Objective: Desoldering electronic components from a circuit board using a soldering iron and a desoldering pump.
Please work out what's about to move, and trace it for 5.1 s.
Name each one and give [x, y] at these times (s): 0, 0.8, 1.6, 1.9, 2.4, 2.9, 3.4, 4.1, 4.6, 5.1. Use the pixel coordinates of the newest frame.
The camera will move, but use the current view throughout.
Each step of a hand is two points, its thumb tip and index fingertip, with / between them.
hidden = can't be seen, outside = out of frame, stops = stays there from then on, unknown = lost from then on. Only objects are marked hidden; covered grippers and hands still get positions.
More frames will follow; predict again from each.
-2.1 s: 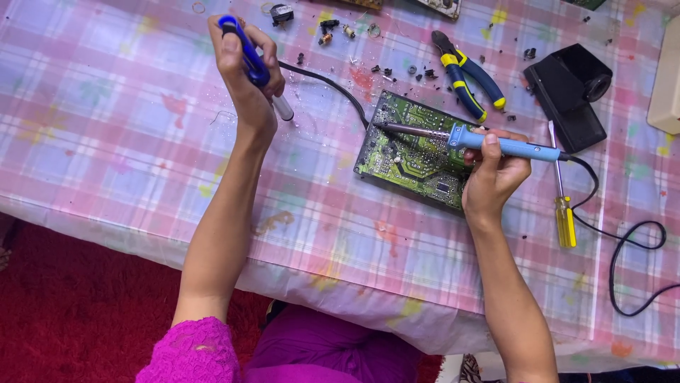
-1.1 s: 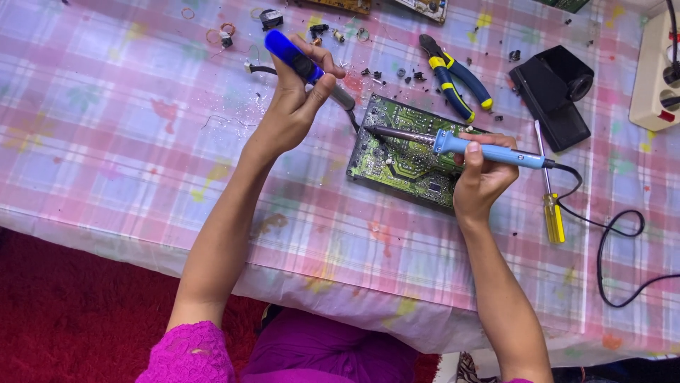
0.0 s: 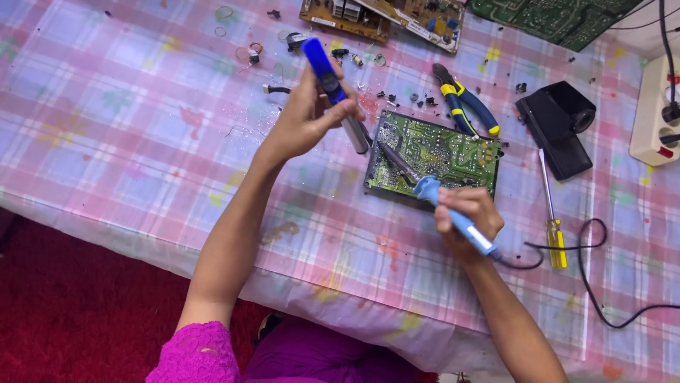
light blue soldering iron: [438, 198] [432, 199] [464, 168] [464, 168] [462, 168] [460, 166] [446, 161] [463, 153] stops
blue and silver desoldering pump: [338, 98] [345, 104] [357, 119] [358, 119] [358, 119] [358, 117] [354, 118] [357, 121] stops
left hand: [353, 101]/[343, 77] [361, 110]/[355, 88] [372, 129]/[368, 108] [375, 130]/[370, 106] [375, 130]/[371, 104] [373, 128]/[369, 102] [372, 129]/[367, 103] [373, 133]/[370, 104] stops
right hand: [443, 201]/[445, 199] [437, 207]/[435, 201] [481, 166]/[477, 166] [480, 167]/[475, 164] [480, 167]/[474, 166] [476, 163]/[474, 164] [449, 154]/[448, 154] [483, 144]/[476, 155] [483, 141]/[475, 153] [475, 150]/[475, 160]

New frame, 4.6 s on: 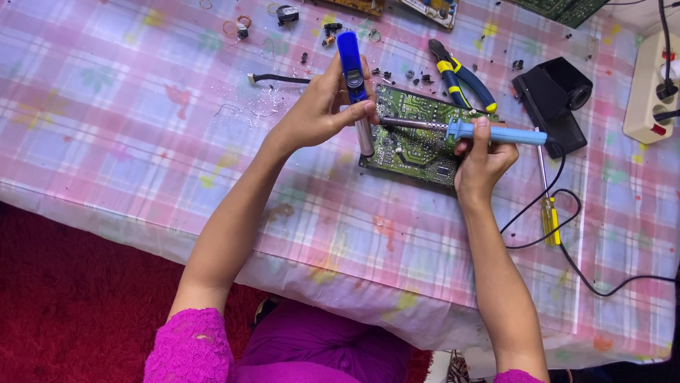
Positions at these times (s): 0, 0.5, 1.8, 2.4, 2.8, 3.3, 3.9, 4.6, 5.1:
blue and silver desoldering pump: [357, 95] [358, 94] [345, 74] stops
left hand: [375, 105]/[369, 76] [375, 105]/[371, 75] [363, 79]/[350, 51] [365, 80]/[351, 57] stops
right hand: [483, 116]/[475, 130] [476, 126]/[475, 136] [474, 126]/[474, 135] [471, 125]/[472, 133] [471, 124]/[472, 135] [471, 123]/[475, 133] [474, 124]/[476, 133] [478, 121]/[477, 129] [484, 117]/[477, 126]

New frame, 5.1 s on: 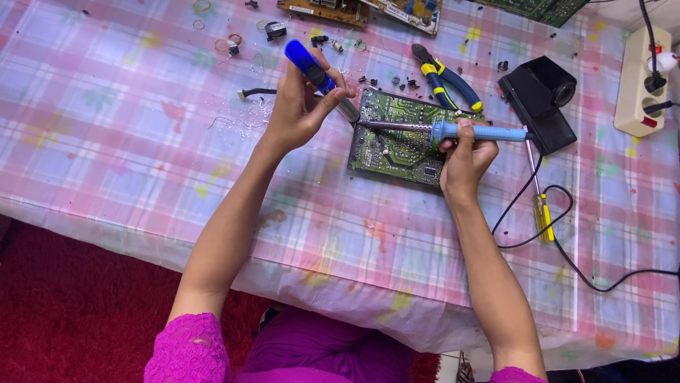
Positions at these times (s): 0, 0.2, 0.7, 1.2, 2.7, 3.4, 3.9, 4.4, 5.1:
blue and silver desoldering pump: [326, 85] [325, 83] [331, 88] [345, 91] [327, 82] [326, 81] stops
left hand: [343, 90]/[330, 66] [342, 86]/[327, 65] [348, 94]/[335, 69] [366, 103]/[358, 83] [346, 85]/[329, 67] [343, 83]/[328, 66] stops
right hand: [465, 118]/[460, 126] [470, 119]/[461, 126] [474, 120]/[466, 129] [468, 118]/[460, 125] [467, 116]/[462, 126] [458, 122]/[458, 130] [449, 124]/[454, 131] [457, 126]/[456, 135] [460, 124]/[458, 133]

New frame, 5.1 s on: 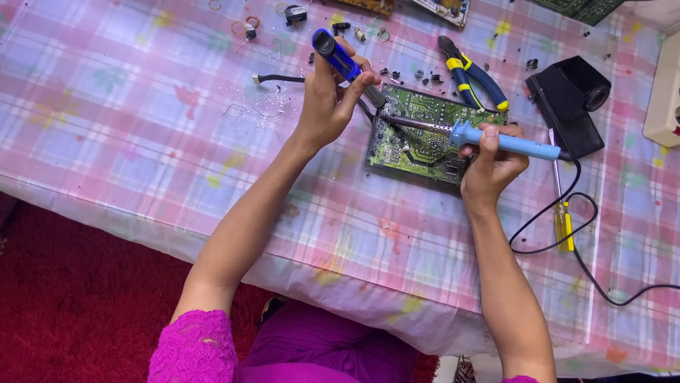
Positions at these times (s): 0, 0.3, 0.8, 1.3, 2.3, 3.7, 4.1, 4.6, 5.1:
blue and silver desoldering pump: [351, 70] [351, 71] [351, 70] [308, 60] [330, 86] [313, 61] [346, 68] [344, 65] [359, 72]
left hand: [369, 74]/[354, 55] [370, 74]/[355, 56] [369, 73]/[354, 54] [333, 54]/[326, 41] [344, 80]/[330, 70] [337, 62]/[318, 41] [366, 72]/[359, 50] [367, 75]/[356, 23] [375, 84]/[364, 54]

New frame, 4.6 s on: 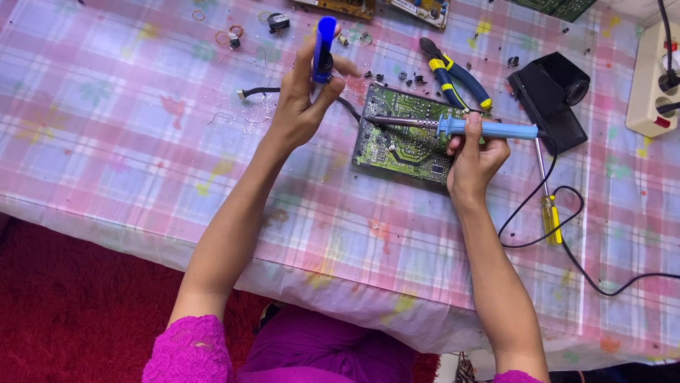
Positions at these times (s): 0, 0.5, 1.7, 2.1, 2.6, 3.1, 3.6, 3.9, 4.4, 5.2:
blue and silver desoldering pump: [322, 69] [337, 76] [343, 79] [341, 77] [334, 73] [337, 77] [353, 85] [367, 86] [344, 82] [298, 62]
left hand: [345, 78]/[330, 28] [354, 86]/[341, 57] [359, 89]/[344, 61] [357, 87]/[343, 60] [351, 80]/[337, 55] [355, 85]/[340, 59] [370, 99]/[361, 69] [380, 97]/[375, 69] [361, 90]/[352, 73] [273, 44]/[292, 43]
right hand: [475, 112]/[465, 125] [476, 113]/[466, 124] [475, 115]/[466, 125] [476, 116]/[468, 127] [475, 116]/[466, 126] [476, 116]/[467, 127] [486, 120]/[479, 131] stops

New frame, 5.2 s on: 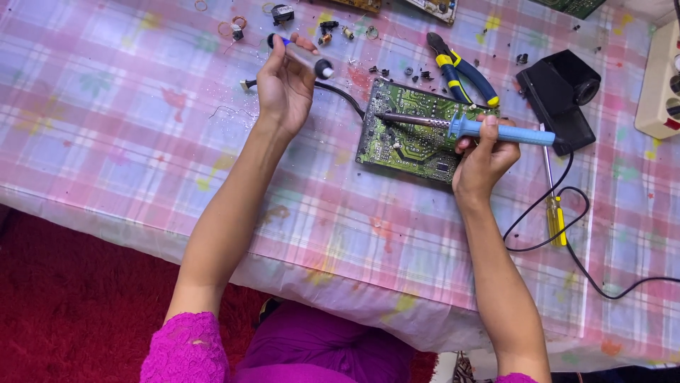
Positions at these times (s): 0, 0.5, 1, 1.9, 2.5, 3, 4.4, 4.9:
light blue soldering iron: [465, 128] [465, 128] [466, 128] [459, 125] [457, 124] [457, 126] [457, 138] [452, 141]
blue and silver desoldering pump: [302, 56] [295, 46] [292, 71] [299, 59] [336, 75] [335, 73] [330, 69] [330, 70]
left hand: [276, 38]/[295, 37] [306, 41]/[295, 28] [285, 79]/[306, 93] [314, 53]/[310, 30] [351, 74]/[344, 64] [351, 72]/[347, 64] [346, 66]/[340, 58] [346, 68]/[342, 61]
right hand: [491, 116]/[485, 130] [491, 116]/[483, 128] [493, 119]/[485, 129] [485, 115]/[474, 122] [479, 110]/[471, 120] [483, 114]/[474, 123] [478, 127]/[471, 136] [472, 133]/[466, 139]

